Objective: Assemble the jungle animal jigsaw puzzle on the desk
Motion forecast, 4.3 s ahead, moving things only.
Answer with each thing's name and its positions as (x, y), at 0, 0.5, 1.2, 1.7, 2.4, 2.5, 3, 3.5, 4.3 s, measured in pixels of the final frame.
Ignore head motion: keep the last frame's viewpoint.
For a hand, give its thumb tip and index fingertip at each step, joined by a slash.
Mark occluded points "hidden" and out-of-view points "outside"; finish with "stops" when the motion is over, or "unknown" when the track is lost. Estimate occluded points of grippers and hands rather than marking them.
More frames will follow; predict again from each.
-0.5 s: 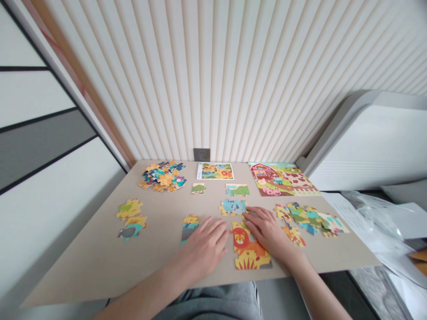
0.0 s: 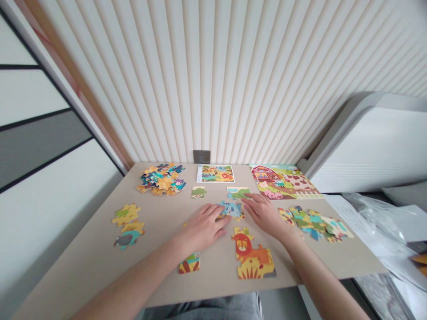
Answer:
right hand: (247, 206)/(240, 201) (247, 201)/(241, 195) (245, 201)/(239, 195) (246, 202)/(239, 197) (243, 211)/(233, 207) (242, 212)/(233, 207) (247, 207)/(242, 197) (240, 211)/(235, 201) (255, 278)/(249, 251)

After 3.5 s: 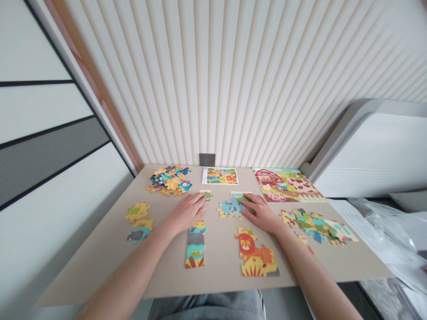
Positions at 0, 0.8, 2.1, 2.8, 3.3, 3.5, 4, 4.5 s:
orange giraffe puzzle piece: (300, 236) (300, 236) (284, 235) (284, 235) (279, 235) (278, 233) (229, 214) (196, 215)
left hand: (205, 208)/(208, 199) (188, 262)/(192, 235) (187, 261)/(193, 240) (187, 261)/(195, 243) stops
right hand: (244, 212)/(238, 202) (258, 276)/(252, 249) (288, 244)/(287, 234) (281, 246)/(288, 232) (285, 244)/(286, 231) (285, 242)/(284, 229) (242, 212)/(239, 204) (206, 208)/(200, 208)

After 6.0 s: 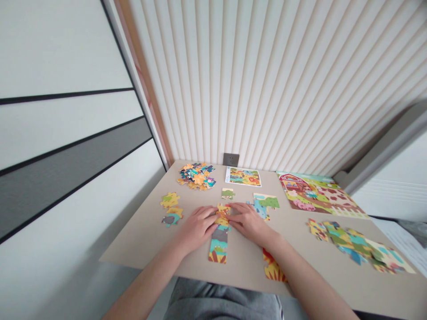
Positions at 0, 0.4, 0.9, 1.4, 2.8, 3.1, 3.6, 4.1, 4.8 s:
left hand: (216, 224)/(223, 217) (217, 225)/(224, 219) (217, 225)/(224, 219) (217, 225)/(224, 220) (217, 226)/(224, 221) (214, 223)/(224, 217) (203, 242)/(211, 233) (205, 244)/(214, 237) (204, 243)/(213, 236)
right hand: (230, 221)/(225, 218) (230, 223)/(225, 223) (230, 223)/(226, 225) (226, 228)/(226, 225) (227, 235)/(224, 224) (230, 242)/(224, 225) (315, 257)/(307, 249) (312, 254)/(308, 249) (312, 254)/(309, 248)

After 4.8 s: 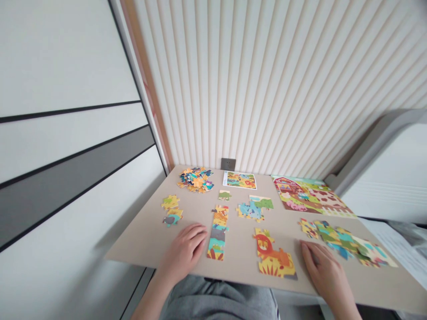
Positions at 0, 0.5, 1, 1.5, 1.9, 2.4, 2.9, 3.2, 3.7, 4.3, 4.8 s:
gray hippo puzzle piece: (172, 217) (172, 217) (174, 218) (228, 243) (234, 248) (235, 239) (231, 230) stops
left hand: (202, 241)/(211, 235) (199, 240)/(207, 236) (178, 221)/(173, 214) (220, 236)/(222, 224) (210, 230)/(217, 224) (212, 233)/(219, 225) stops
right hand: (303, 251)/(301, 246) (303, 250)/(300, 247) (303, 252)/(301, 246) (278, 254)/(271, 246) (233, 260)/(231, 243) (242, 248)/(234, 231) (239, 238)/(229, 236) (236, 238)/(228, 235) (234, 235)/(228, 224) (281, 244)/(274, 237) (297, 242)/(292, 240)

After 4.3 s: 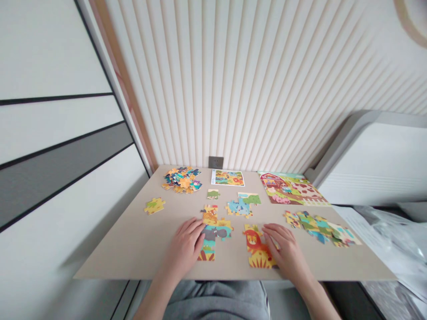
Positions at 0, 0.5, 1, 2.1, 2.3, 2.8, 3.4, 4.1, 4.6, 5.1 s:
green and cream edge puzzle piece: hidden hidden hidden (340, 237) (339, 235) (342, 233) (274, 223) (264, 211) (224, 195) (222, 194)
left hand: (202, 235)/(208, 225) (202, 236)/(207, 227) (202, 237)/(206, 226) (202, 237)/(207, 226) (202, 237)/(207, 226) (202, 236)/(207, 226) (202, 237)/(207, 226) (208, 202)/(214, 201) stops
right hand: (269, 237)/(262, 231) (283, 233)/(278, 232) (306, 227)/(310, 220) (332, 231)/(337, 230) (332, 231)/(340, 230) (333, 227)/(342, 226) (274, 228)/(275, 216) (264, 221)/(259, 204) (223, 201)/(222, 189) (221, 200)/(220, 188)

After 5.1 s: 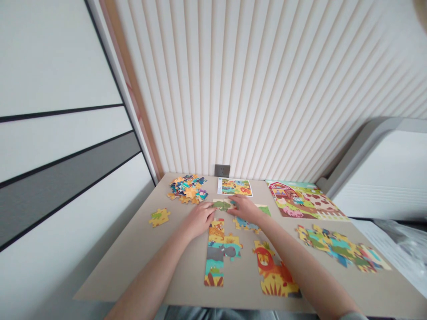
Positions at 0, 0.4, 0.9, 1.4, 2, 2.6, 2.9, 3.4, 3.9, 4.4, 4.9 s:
yellow puzzle piece with green leaf: (159, 217) (159, 217) (159, 217) (159, 217) (159, 217) (160, 216) (165, 217) (225, 232) (249, 249) (278, 248) (236, 273)
left hand: (213, 213)/(220, 210) (213, 213)/(220, 211) (212, 213)/(220, 211) (212, 213)/(220, 211) (205, 211)/(212, 208) (158, 226)/(156, 213) (162, 225)/(161, 215) (215, 245)/(218, 227) (237, 262)/(243, 240) (199, 259)/(206, 243) (204, 270)/(213, 251)
right hand: (229, 211)/(227, 198) (226, 210)/(224, 199) (227, 211)/(224, 200) (226, 211)/(224, 200) (263, 204)/(258, 202) (280, 224)/(274, 222) (279, 225)/(273, 224) (267, 242)/(262, 224) (260, 263)/(254, 236) (287, 264)/(284, 239) (247, 292)/(239, 260)

